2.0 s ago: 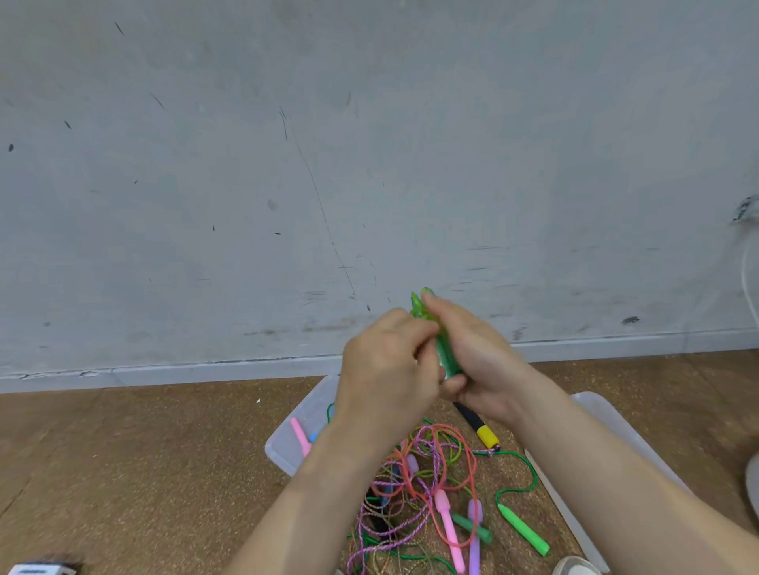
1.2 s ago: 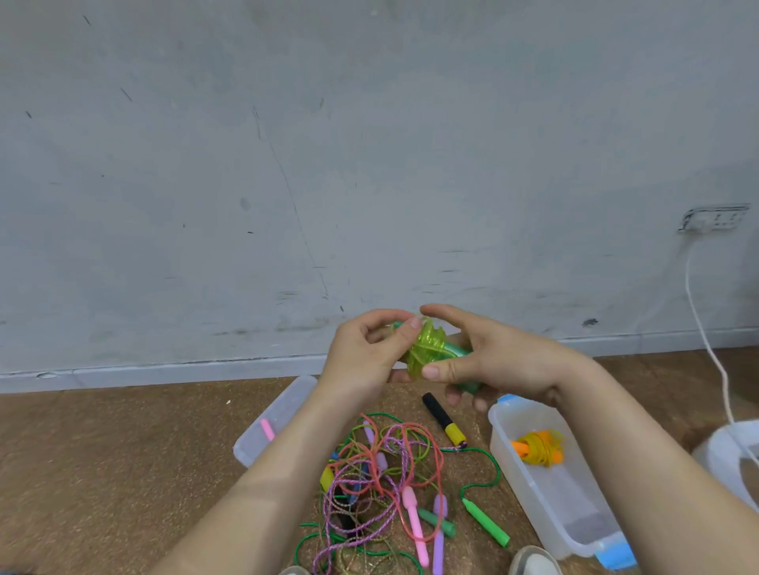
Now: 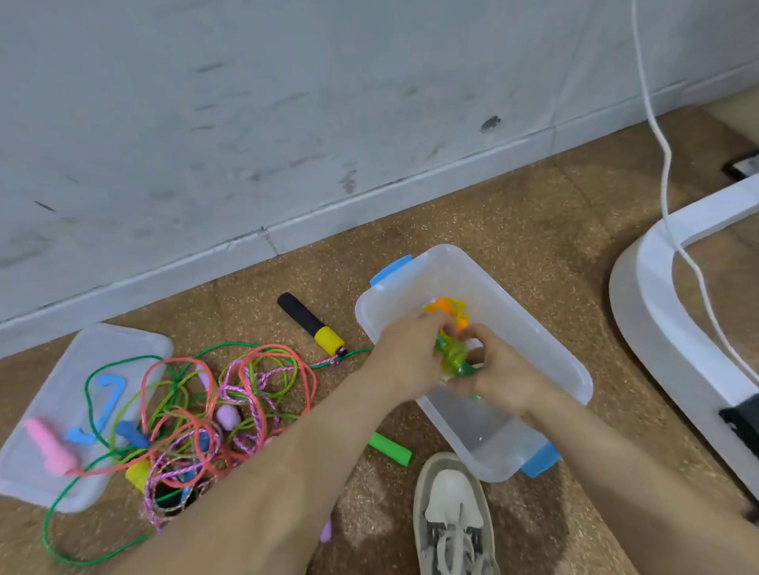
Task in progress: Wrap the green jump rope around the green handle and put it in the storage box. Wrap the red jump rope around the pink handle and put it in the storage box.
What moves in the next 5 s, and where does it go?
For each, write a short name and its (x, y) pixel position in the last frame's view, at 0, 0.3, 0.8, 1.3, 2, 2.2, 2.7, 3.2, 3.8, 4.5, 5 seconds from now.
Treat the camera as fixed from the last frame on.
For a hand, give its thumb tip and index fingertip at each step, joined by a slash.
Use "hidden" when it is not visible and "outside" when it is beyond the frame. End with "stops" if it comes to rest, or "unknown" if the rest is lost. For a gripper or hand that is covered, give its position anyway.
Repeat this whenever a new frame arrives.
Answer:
coiled green jump rope with green handles: (454, 354) (429, 302) (435, 321) (417, 305) (407, 323) stops
red jump rope with pink handles: (225, 409) (225, 409) (225, 409) (225, 409) (225, 409) (137, 441) hidden hidden hidden hidden hidden
tangled bunch of multicolored jump ropes: (208, 439) (208, 439) (208, 439) (208, 439) (208, 439) (166, 485) outside hidden hidden outside outside
left hand: (437, 354)/(454, 334) (405, 317)/(409, 305) (412, 324)/(413, 324) (418, 330)/(416, 325) (66, 519)/(130, 449) (88, 540)/(110, 457) outside unknown
right hand: (443, 387)/(448, 347) (435, 322)/(440, 283) (438, 344)/(441, 313) (430, 339)/(417, 305) (222, 473)/(207, 439) (140, 461)/(125, 455) unknown

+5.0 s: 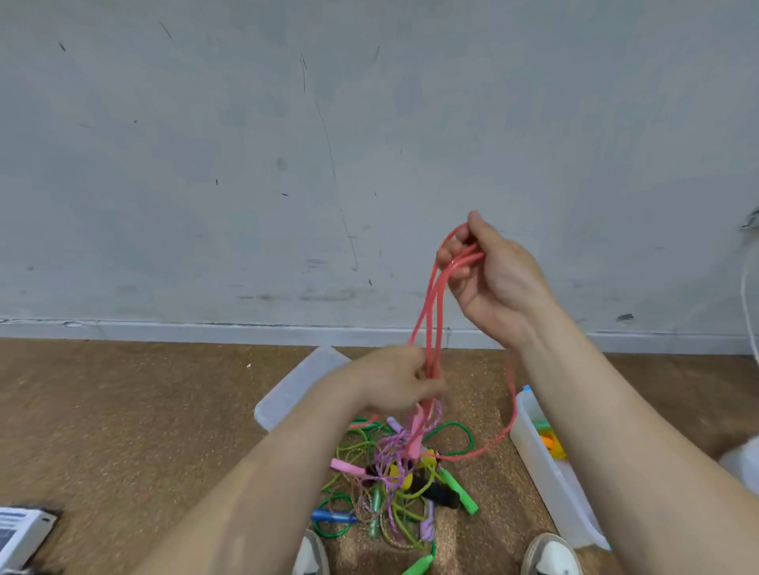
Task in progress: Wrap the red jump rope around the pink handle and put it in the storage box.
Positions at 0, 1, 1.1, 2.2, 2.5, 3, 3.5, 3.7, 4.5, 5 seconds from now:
red jump rope with pink handles: (436, 314) (450, 297) (455, 294) (388, 341) (358, 339) (381, 270) (396, 313) (339, 300) (373, 311) (456, 369)
left hand: (447, 383)/(441, 392) (404, 259)/(422, 282) (463, 395)/(476, 387) (370, 232)/(367, 276) (237, 191)/(254, 223) (280, 273)/(230, 239) (347, 198)/(345, 246) (119, 212)/(157, 233) (242, 181)/(259, 213) (414, 363)/(437, 326)
right hand: (471, 212)/(461, 232) (418, 282)/(421, 280) (436, 256)/(436, 259) (412, 357)/(414, 315) (370, 421)/(364, 420) (405, 271)/(390, 290) (403, 346)/(415, 354) (439, 367)/(451, 381) (451, 410)/(458, 422) (447, 272)/(450, 292)

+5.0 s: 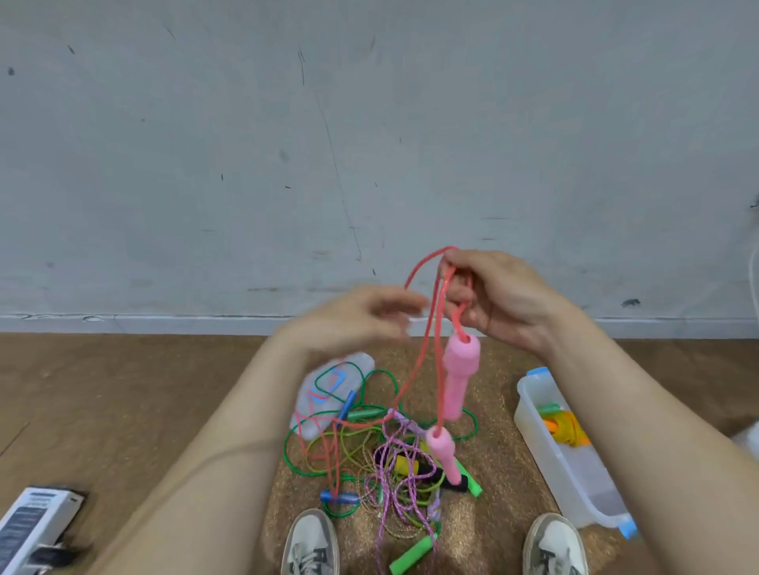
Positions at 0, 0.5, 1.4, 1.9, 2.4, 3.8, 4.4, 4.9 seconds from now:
red jump rope with pink handles: (451, 350) (461, 335) (392, 337) (400, 320) (419, 312) (389, 340) (435, 275) (433, 309)
left hand: (409, 343)/(431, 308) (494, 359)/(493, 359) (310, 223)/(322, 228) (278, 237)/(328, 252) (376, 226)/(401, 256) (395, 274)/(393, 272) (411, 269)/(412, 287) (419, 320)/(430, 310)
right hand: (440, 256)/(442, 275) (458, 241)/(466, 260) (380, 333)/(364, 329) (368, 322)/(379, 319) (389, 300)/(386, 303) (359, 347)/(365, 378) (399, 313)/(420, 300) (447, 342)/(460, 336)

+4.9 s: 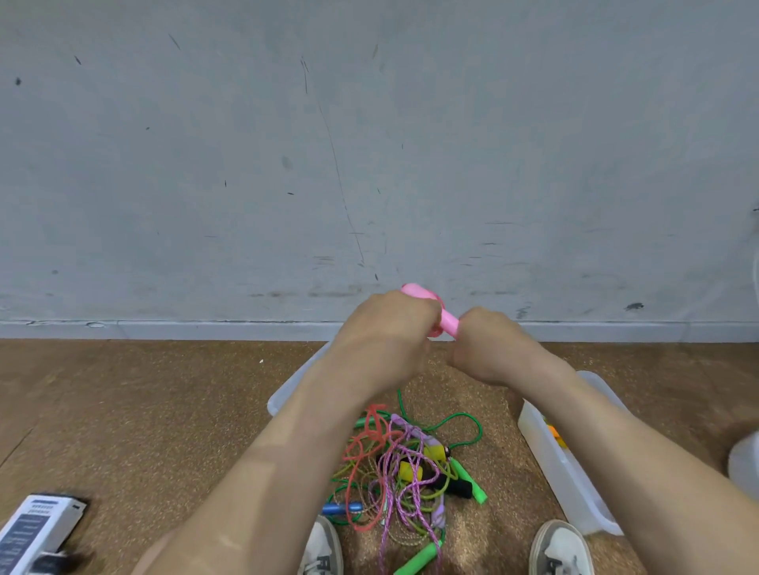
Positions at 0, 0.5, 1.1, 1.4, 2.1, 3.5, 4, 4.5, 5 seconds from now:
red jump rope with pink handles: (436, 314) (424, 434) (442, 319) (464, 283) (432, 381) (440, 315) (425, 367) (409, 376) (434, 287)
left hand: (423, 326)/(434, 316) (436, 416)/(437, 407) (417, 331)/(426, 338) (435, 312)/(431, 330) (448, 386)/(450, 353) (423, 335)/(403, 329) (419, 346)/(414, 340) (416, 329)/(406, 351) (401, 306)/(408, 320)
right hand: (451, 347)/(464, 341) (468, 440)/(481, 432) (452, 368)/(476, 357) (450, 336)/(472, 322) (451, 395)/(455, 389) (428, 326)/(443, 316) (398, 396)/(409, 335) (403, 409)/(408, 386) (444, 273)/(425, 280)

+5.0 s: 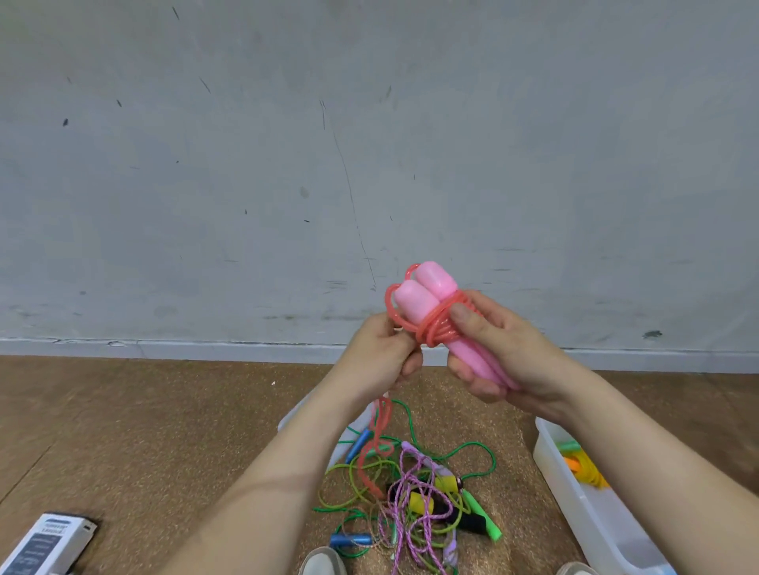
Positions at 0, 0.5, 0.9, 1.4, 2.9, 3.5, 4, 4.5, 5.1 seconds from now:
red jump rope with pink handles: (444, 318) (450, 310) (457, 312) (422, 403) (435, 322) (444, 310) (468, 300) (476, 301) (435, 398)
left hand: (411, 334)/(418, 350) (422, 331)/(422, 340) (412, 328)/(405, 327) (423, 397)/(424, 371) (435, 354)/(415, 351) (430, 341)/(408, 378) (393, 349)/(393, 372) (416, 346)/(400, 370) (440, 389)/(443, 367)
right hand: (453, 307)/(435, 311) (445, 299)/(445, 308) (434, 330)/(465, 299) (411, 450)/(416, 390) (429, 304)/(443, 328) (430, 300)/(434, 317) (467, 283)/(450, 300) (459, 307)/(481, 294) (452, 433)/(436, 372)

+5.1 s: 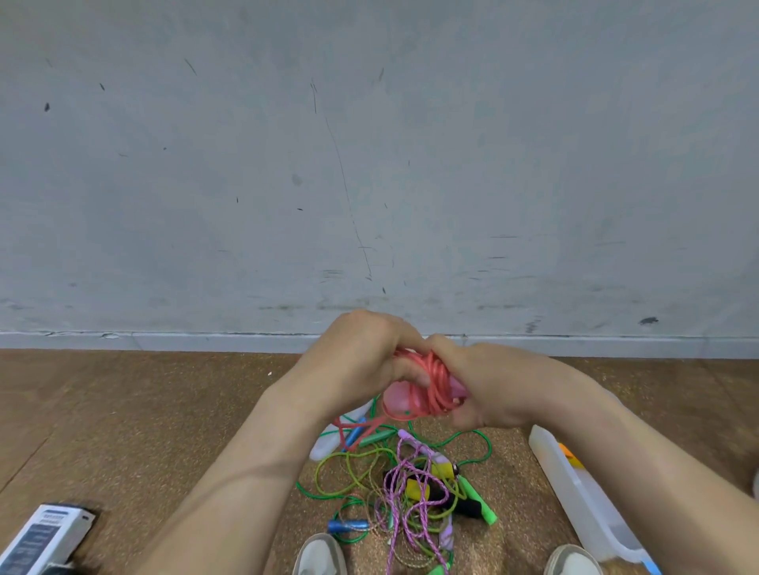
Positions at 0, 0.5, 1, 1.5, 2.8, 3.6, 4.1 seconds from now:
red jump rope with pink handles: (428, 385) (419, 401) (423, 329) (452, 307) (421, 395) (457, 313) (425, 330)
left hand: (434, 377)/(437, 354) (430, 345)/(410, 357) (419, 320)/(420, 353) (425, 332)/(406, 368) (411, 351)/(409, 371) (416, 352)/(410, 358) (393, 344)/(390, 339)
right hand: (445, 421)/(430, 359) (392, 385)/(398, 387) (435, 304)/(414, 294) (460, 277)/(421, 321) (401, 369)/(393, 351) (469, 281)/(431, 331) (430, 317)/(444, 319)

